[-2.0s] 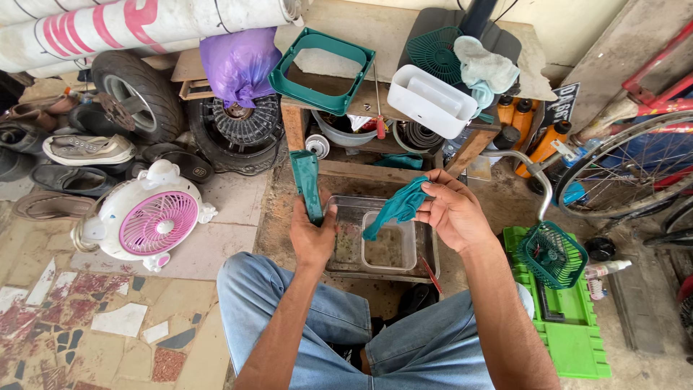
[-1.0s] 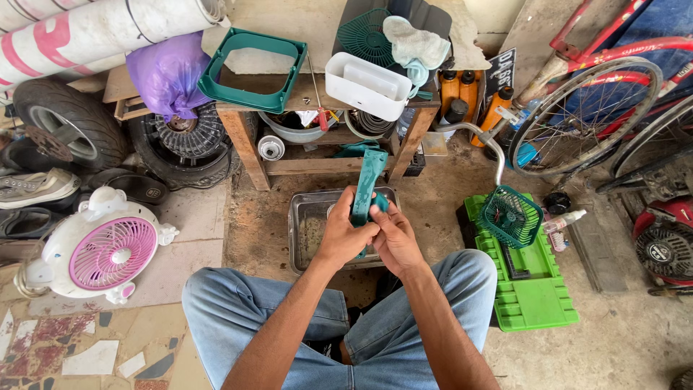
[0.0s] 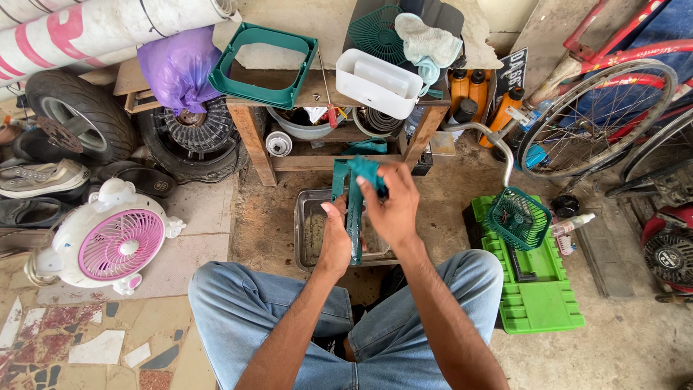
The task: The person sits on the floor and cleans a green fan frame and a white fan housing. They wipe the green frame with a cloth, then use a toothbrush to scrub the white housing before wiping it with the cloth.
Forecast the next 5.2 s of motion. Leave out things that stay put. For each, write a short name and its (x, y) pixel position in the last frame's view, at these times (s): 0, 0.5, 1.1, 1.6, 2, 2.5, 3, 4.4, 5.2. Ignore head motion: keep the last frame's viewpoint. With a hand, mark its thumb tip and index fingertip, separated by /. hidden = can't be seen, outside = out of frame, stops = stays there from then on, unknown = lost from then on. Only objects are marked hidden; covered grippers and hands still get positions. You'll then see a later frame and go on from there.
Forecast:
green square fan frame: (352, 208) (348, 193) (365, 227) (366, 241) (357, 227) (341, 196) (337, 184) (330, 210) (352, 200)
teal cloth: (366, 171) (361, 231) (405, 193) (386, 194) (400, 189) (392, 206) (340, 250) (399, 214) (396, 217)
left hand: (325, 205)/(354, 190) (340, 190)/(359, 187) (329, 207)/(348, 224) (314, 214)/(331, 238) (303, 212)/(324, 234) (286, 209)/(315, 223) (285, 201)/(313, 215) (285, 226)/(304, 235) (308, 208)/(325, 218)
right hand: (362, 179)/(372, 175) (354, 244)/(354, 233) (402, 198)/(405, 183) (393, 200)/(385, 193) (398, 194)/(406, 183) (392, 212)/(396, 203) (342, 261)/(337, 241) (406, 215)/(401, 200) (402, 209)/(410, 199)

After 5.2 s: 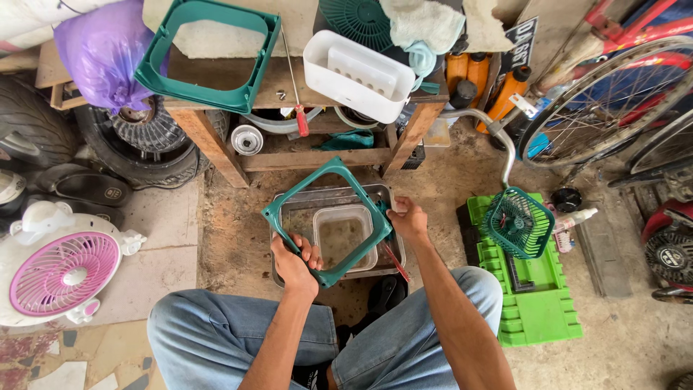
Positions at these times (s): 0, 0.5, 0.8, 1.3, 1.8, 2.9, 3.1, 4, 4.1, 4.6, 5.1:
green square fan frame: (328, 221) (352, 233) (347, 234) (345, 243) (347, 249) (342, 229) (342, 230) (347, 233) stops
pale mint cloth: (423, 26) (423, 26) (423, 26) (423, 26) (423, 26) (423, 26) (423, 26) (423, 26) (423, 26) (440, 12) outside
left hand: (276, 233)/(296, 245) (287, 226)/(314, 237) (301, 219)/(305, 225) (309, 234)/(308, 236) (312, 247)/(312, 247) (312, 225)/(306, 216) (314, 224)/(305, 217) (373, 113)/(364, 96) (393, 82)/(382, 59) (428, 22)/outside (462, 28)/outside
right hand: (389, 212)/(398, 199) (419, 199)/(406, 186) (384, 229)/(386, 215) (378, 237)/(383, 228) (376, 235)/(381, 228) (370, 222)/(378, 222) (369, 222)/(378, 222) (443, 103)/(461, 87) (449, 66)/(473, 42) (477, 3)/outside outside

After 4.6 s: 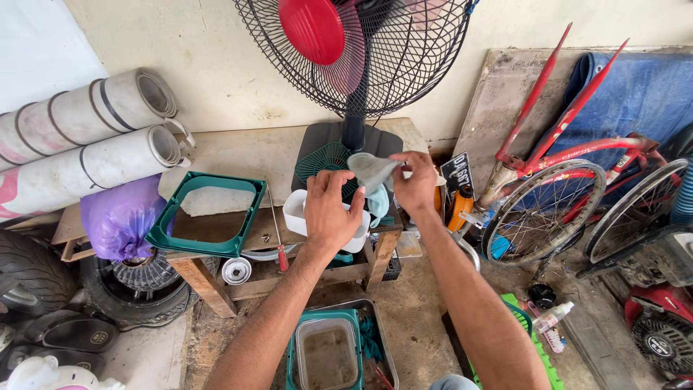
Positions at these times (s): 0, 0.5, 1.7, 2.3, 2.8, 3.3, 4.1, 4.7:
pale mint cloth: (374, 175) (408, 177) (260, 359) (279, 368) (320, 380) (298, 363) (306, 358) (309, 352)
left hand: (360, 191)/(349, 176) (368, 212)/(351, 190) (239, 358)/(225, 329) (300, 334)/(300, 327) (310, 384)/(309, 363) (253, 360)/(243, 356) (279, 374)/(288, 351) (266, 347)/(269, 343)
right hand: (398, 168)/(394, 157) (450, 156)/(447, 141) (324, 366)/(319, 346) outside/(315, 357) (318, 356)/(332, 345) (333, 338)/(334, 331) (319, 352)/(317, 335) (349, 347)/(343, 327)

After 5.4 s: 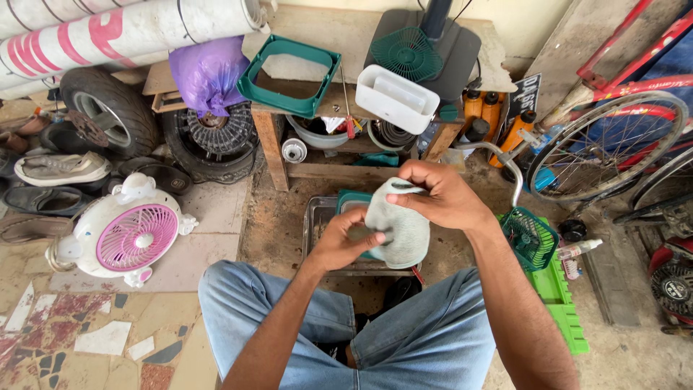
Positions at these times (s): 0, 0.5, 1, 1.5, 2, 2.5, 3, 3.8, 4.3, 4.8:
green square fan frame: (353, 211) (353, 211) (353, 211) (353, 211) (353, 211) (353, 211) (353, 211) (383, 187) (405, 166) (391, 150)
pale mint cloth: (397, 224) (367, 251) (360, 239) (379, 228) (352, 244) (365, 241) (411, 237) (426, 242) (412, 212) (378, 243)
left hand: (383, 238)/(382, 225) (366, 213)/(367, 215) (372, 234)/(371, 223) (370, 238)/(369, 233) (354, 232)/(357, 231) (356, 240)/(360, 221) (351, 237)/(342, 228) (360, 263)/(365, 250) (361, 224)/(376, 216) (348, 224)/(376, 205)
right hand: (389, 201)/(400, 196) (378, 212)/(378, 201) (386, 231)/(383, 189) (382, 215)/(396, 204) (363, 263)/(361, 246) (366, 239)/(361, 222) (417, 232)/(410, 230) (432, 236)/(424, 232) (403, 212)/(423, 191) (369, 256)/(380, 232)

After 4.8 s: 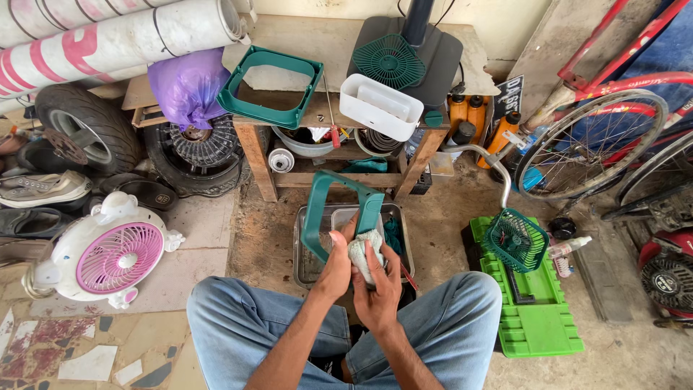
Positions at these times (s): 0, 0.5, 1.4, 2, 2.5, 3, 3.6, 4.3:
green square fan frame: (341, 217) (313, 219) hidden (372, 283) (359, 281) (361, 266) (335, 232) (369, 234)
pale mint cloth: (366, 252) (356, 229) (344, 251) (372, 232) (395, 224) (395, 227) (406, 247) (378, 226)
left hand: (334, 234)/(363, 212) (306, 214)/(344, 191) (356, 266)/(349, 243) (352, 277)/(350, 262) (342, 272)/(328, 270) (318, 229)/(301, 222) (304, 205)/(320, 194) (293, 218)/(323, 237)
right hand: (358, 265)/(368, 241) (351, 244)/(355, 218) (349, 276)/(337, 254) (365, 263)/(361, 237) (393, 245)/(389, 218) (382, 241)/(387, 217) (395, 255)/(409, 232) (377, 240)/(374, 211)

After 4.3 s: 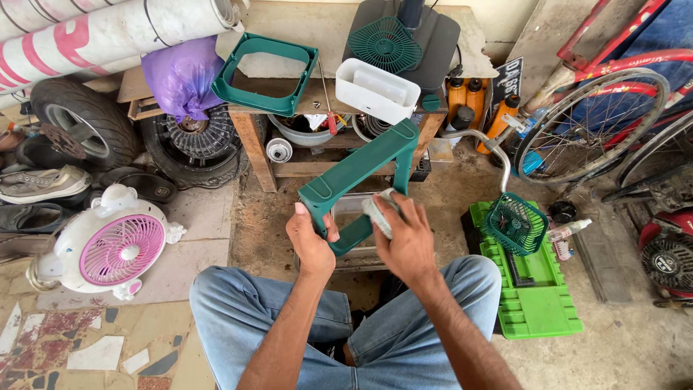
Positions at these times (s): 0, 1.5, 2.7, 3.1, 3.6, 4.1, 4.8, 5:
green square fan frame: (360, 186) (332, 196) (347, 236) (367, 247) (352, 237) (360, 236) (381, 219) (361, 222)
pale mint cloth: (380, 212) (369, 235) (377, 211) (352, 227) (414, 199) (421, 206) (351, 223) (371, 217)
left hand: (295, 205)/(325, 224) (295, 227)/(319, 232) (316, 230)/(314, 255) (336, 228)/(340, 246) (293, 220)/(314, 250) (279, 216)/(291, 211) (353, 226)/(345, 212) (337, 232)/(327, 228)
right hand: (379, 227)/(375, 198) (366, 244)/(374, 220) (374, 226)/(369, 201) (357, 243)/(345, 226) (410, 212)/(413, 184) (403, 218)/(424, 186) (345, 244)/(344, 220) (365, 233)/(357, 214)

